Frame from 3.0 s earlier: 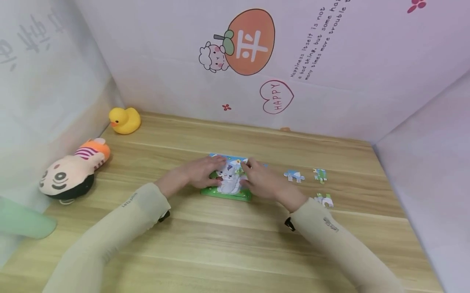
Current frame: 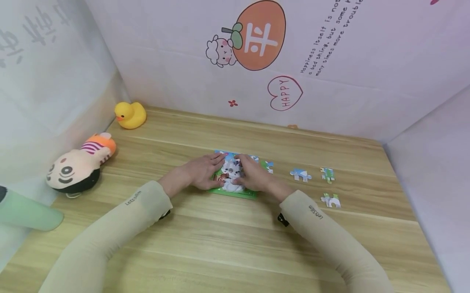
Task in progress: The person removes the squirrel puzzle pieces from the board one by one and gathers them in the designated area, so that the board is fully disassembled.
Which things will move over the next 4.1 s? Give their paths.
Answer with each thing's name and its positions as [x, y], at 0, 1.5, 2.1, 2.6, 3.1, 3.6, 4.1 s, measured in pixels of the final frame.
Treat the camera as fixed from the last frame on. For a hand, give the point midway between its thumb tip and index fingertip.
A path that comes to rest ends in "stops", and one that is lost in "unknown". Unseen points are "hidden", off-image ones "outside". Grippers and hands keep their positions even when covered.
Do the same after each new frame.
white squirrel-face puzzle piece: [232, 170] [276, 162] [306, 198] [305, 204] [303, 205] [303, 206] [302, 200]
right hand: [237, 169] [283, 156] [311, 191] [308, 197] [308, 197] [306, 192] [266, 168]

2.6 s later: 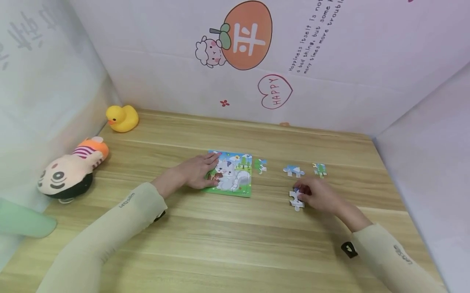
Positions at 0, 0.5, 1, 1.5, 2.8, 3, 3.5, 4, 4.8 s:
green tree puzzle piece: [213, 173] [213, 173] [213, 173] [213, 173] [208, 166] [208, 168] [208, 169] [208, 169] [259, 172]
right hand: [300, 193] [300, 193] [298, 187] [259, 166] [216, 175] [216, 173] [214, 171] [217, 167] [265, 172]

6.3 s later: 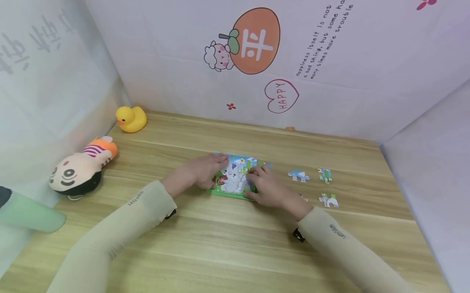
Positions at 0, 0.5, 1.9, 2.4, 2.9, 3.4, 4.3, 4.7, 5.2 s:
white and green corner puzzle piece: [248, 193] [247, 190] [296, 192] [335, 233] [335, 233] [334, 232] stops
left hand: [228, 174] [238, 176] [237, 176] unknown
right hand: [250, 185] [248, 186] [298, 189] [336, 229] [339, 230] [337, 228] [269, 182] [236, 184] [231, 188]

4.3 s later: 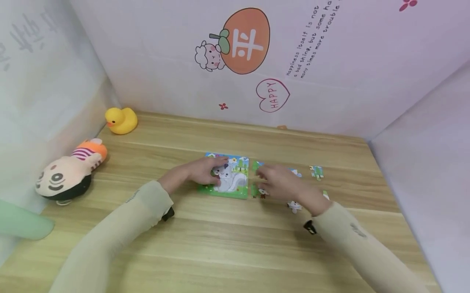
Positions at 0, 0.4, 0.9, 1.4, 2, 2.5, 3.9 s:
white squirrel-body puzzle piece: [224, 188] [220, 187] [219, 186] [219, 187] [220, 186] [220, 187] [291, 223]
left hand: [229, 172] [221, 171] stops
right hand: [262, 181] [229, 184] [225, 188] [223, 186] [221, 186] [227, 186] [293, 220]

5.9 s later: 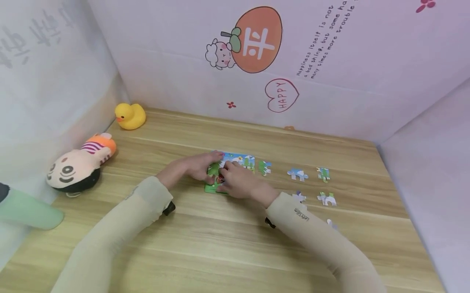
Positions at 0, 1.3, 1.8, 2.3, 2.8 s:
green and brown corner puzzle piece: [213, 186] [213, 183] [258, 186] [263, 214] hidden
right hand: [223, 181] [220, 180] [259, 187] [266, 210] unknown

